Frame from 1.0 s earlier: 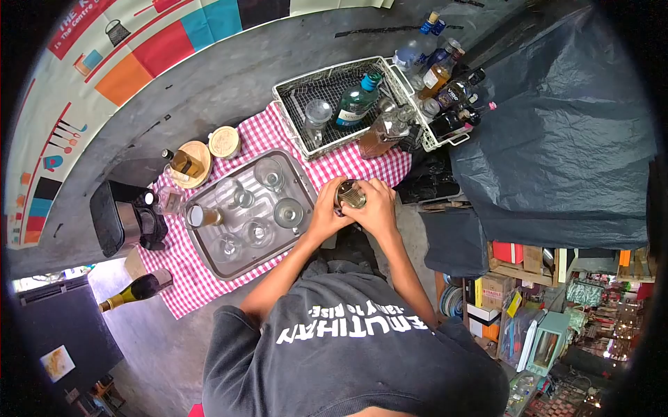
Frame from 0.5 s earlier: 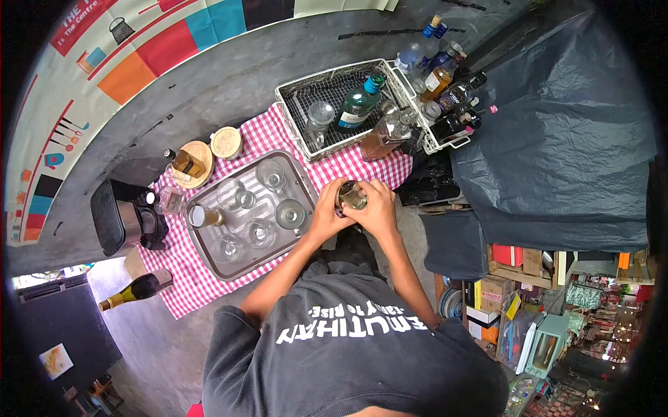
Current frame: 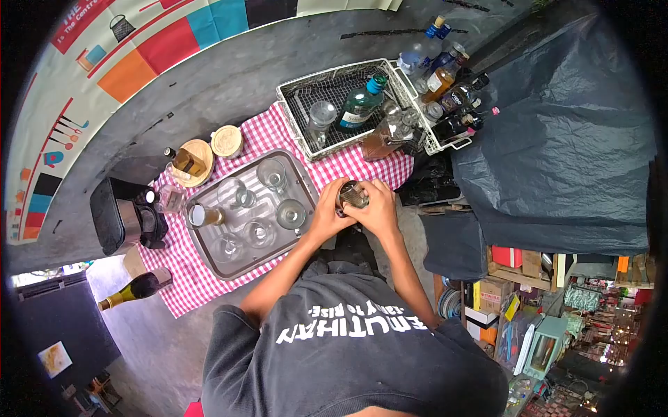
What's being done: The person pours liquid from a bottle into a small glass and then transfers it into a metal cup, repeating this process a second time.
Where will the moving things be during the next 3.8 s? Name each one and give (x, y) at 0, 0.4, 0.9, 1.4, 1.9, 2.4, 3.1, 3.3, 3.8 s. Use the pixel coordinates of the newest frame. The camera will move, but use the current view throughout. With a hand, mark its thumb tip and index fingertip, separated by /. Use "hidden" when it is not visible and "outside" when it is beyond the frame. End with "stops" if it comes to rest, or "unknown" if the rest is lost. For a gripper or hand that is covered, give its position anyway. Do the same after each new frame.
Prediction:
metal shaker cup: (350, 198) (347, 194) (347, 192) (353, 187) (346, 181) (340, 175) (340, 168) (340, 168) (350, 165)
small clear glass: (356, 197) (359, 193) (361, 199) (372, 195) (387, 182) (386, 185) (387, 182) (387, 181) (381, 182)
left hand: (356, 216)/(345, 179) (354, 213)/(342, 175) (357, 209)/(338, 174) (362, 203)/(340, 172) (355, 192)/(329, 171) (348, 183)/(324, 167) (350, 178)/(320, 157) (354, 182)/(319, 163) (385, 202)/(370, 175)
right hand: (346, 205)/(359, 186) (350, 204)/(362, 189) (354, 212)/(369, 203) (366, 206)/(376, 196) (382, 193)/(387, 176) (383, 196)/(385, 178) (384, 195)/(384, 176) (383, 193)/(384, 175) (380, 193)/(378, 172)

